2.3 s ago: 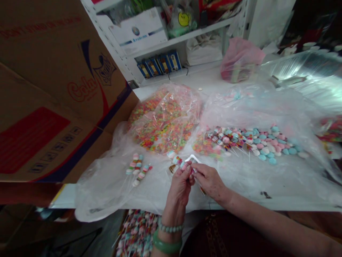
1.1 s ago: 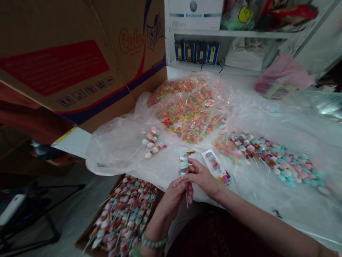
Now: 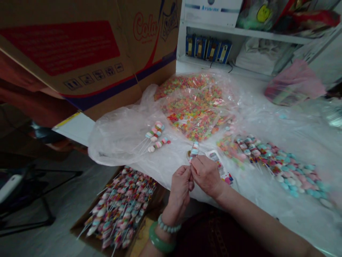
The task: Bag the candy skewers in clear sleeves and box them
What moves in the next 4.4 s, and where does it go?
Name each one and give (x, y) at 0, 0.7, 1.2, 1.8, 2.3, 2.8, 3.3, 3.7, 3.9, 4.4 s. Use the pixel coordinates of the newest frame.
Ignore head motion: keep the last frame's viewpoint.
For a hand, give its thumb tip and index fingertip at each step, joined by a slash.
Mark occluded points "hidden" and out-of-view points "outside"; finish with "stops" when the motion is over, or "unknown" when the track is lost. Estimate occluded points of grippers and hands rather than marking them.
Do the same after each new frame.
sleeved candy skewer: (194, 152) (198, 158) (191, 155) (206, 173) (209, 178) (212, 182) (228, 160) hidden hidden hidden
gold twist tie: hidden (194, 169) (185, 168) hidden hidden (216, 176) hidden hidden hidden hidden
left hand: (194, 165)/(192, 175) (197, 168)/(196, 175) (188, 166)/(186, 176) (200, 178)/(200, 189) (211, 175)/(211, 179) (220, 188)/(219, 191) (202, 173)/(206, 162) (198, 180)/(201, 178) (198, 181)/(201, 180) (202, 176)/(202, 172)
right hand: (194, 164)/(192, 170) (200, 171)/(194, 172) (193, 171)/(188, 165) (201, 187)/(199, 184) (218, 174)/(216, 179) (218, 182)/(220, 188) (241, 172)/(236, 174) (227, 166)/(226, 160) (225, 161)/(222, 162) (216, 160)/(215, 164)

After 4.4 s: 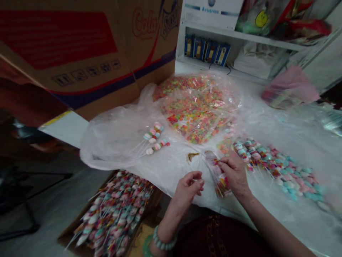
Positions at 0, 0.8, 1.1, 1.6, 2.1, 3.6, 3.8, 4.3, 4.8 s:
marshmallow skewer with red tip: (157, 146) (160, 151) (192, 154) (184, 167) (195, 170) (195, 171) (195, 172) (194, 170) (193, 169)
clear printed candy sleeve: (217, 173) (137, 192) (147, 191) (160, 182) (163, 167) (180, 160) stops
left hand: (205, 180)/(204, 175) (138, 185)/(138, 184) (151, 185)/(151, 181) (164, 176)/(163, 176) (166, 161)/(167, 164) (189, 160)/(186, 159) (191, 163)/(188, 162) (190, 162)/(188, 164) (183, 157)/(191, 163)
right hand: (218, 163)/(217, 167) (147, 166)/(147, 169) (177, 165)/(177, 169) (198, 178)/(194, 179) (215, 185)/(215, 191) (209, 186)/(208, 192) (209, 186)/(208, 190) (210, 187)/(207, 187) (208, 185)/(204, 189)

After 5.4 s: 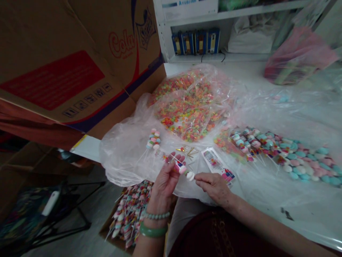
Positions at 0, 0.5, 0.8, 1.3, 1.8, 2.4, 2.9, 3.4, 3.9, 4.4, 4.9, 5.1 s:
clear printed candy sleeve: (172, 160) (169, 160) (170, 162) (173, 161) (174, 159) (172, 164) (178, 166) (179, 165) (182, 165) (179, 164) stops
left hand: (177, 161)/(175, 155) (177, 159)/(179, 159) (178, 160)/(180, 160) (178, 161)/(178, 157) (186, 161)/(188, 160) (175, 158)/(177, 156) (183, 161)/(185, 159) (183, 159)/(185, 159) (191, 162)/(190, 162) (195, 164)/(200, 164) (193, 163)/(198, 162) (194, 162)/(200, 161)
right hand: (197, 182)/(194, 185) (200, 177)/(200, 183) (203, 176)/(201, 182) (196, 178)/(196, 181) (197, 178)/(198, 179) (199, 181)/(197, 182) (195, 182)/(197, 183) (198, 180)/(198, 184) (200, 175)/(194, 164) (200, 173)/(192, 172) (196, 175)/(192, 174) (196, 172)/(194, 173)

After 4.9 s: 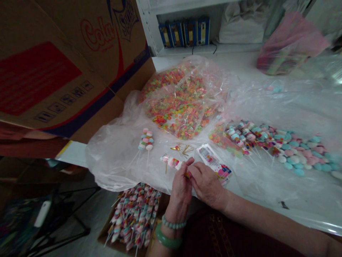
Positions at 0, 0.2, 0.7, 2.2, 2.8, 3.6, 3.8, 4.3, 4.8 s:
marshmallow skewer with red tip: (174, 163) (175, 163) (173, 161) (163, 165) (173, 165) (196, 214) (198, 208) (202, 193) (215, 175)
clear printed candy sleeve: (173, 163) (174, 163) (171, 158) (163, 163) (173, 162) hidden hidden (201, 194) (214, 174)
gold twist tie: hidden hidden hidden hidden (170, 175) hidden hidden (207, 177) hidden
left hand: (188, 162)/(193, 160) (189, 161)/(195, 159) (187, 172)/(189, 183) (169, 181)/(171, 191) (175, 175)/(176, 186) unknown
right hand: (192, 175)/(188, 173) (192, 171)/(189, 172) (191, 173)/(191, 165) (166, 177)/(166, 180) (179, 176)/(178, 181) (198, 207)/(201, 207) (205, 172)/(203, 177) (210, 180)/(214, 184) (231, 182)/(230, 186)

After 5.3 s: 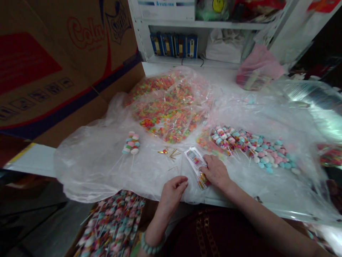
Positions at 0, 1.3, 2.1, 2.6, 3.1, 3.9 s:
marshmallow skewer with blue end: (135, 144) (135, 144) (135, 144) (132, 148) (167, 177) (191, 163)
clear printed candy sleeve: (197, 164) (118, 193) (115, 201) (120, 205) (144, 172) (166, 154)
left hand: (189, 183)/(190, 181) (126, 187)/(126, 189) (120, 197)/(122, 191) (122, 197)/(124, 194) (150, 167)/(150, 172) (165, 153)/(167, 155)
right hand: (205, 165)/(204, 161) (134, 175)/(133, 178) (115, 165)/(116, 166) (122, 168)/(124, 169) (188, 190)/(189, 196) (219, 179)/(212, 183)

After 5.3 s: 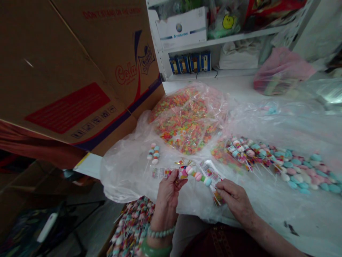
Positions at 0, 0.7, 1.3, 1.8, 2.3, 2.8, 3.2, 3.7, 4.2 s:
marshmallow skewer with blue end: (197, 176) (198, 177) (196, 179) (193, 178) (187, 178) stops
clear printed candy sleeve: (169, 173) (172, 171) (177, 172) (183, 170) (173, 169) (176, 171) (174, 172) (176, 172) (172, 174)
left hand: (177, 170)/(178, 171) (177, 169)/(177, 170) (184, 170)/(186, 170) (191, 171)/(193, 173) (178, 168)/(183, 165) (178, 168)/(184, 171) (181, 170)/(187, 175) (178, 169)/(185, 172) (179, 171)/(183, 172)
right hand: (219, 190)/(216, 195) (220, 193)/(215, 195) (217, 191)/(216, 197) (210, 190)/(209, 195) (204, 188)/(205, 193) (202, 193)/(202, 194) (201, 192)/(201, 196) (198, 193)/(198, 199) (202, 190)/(202, 196)

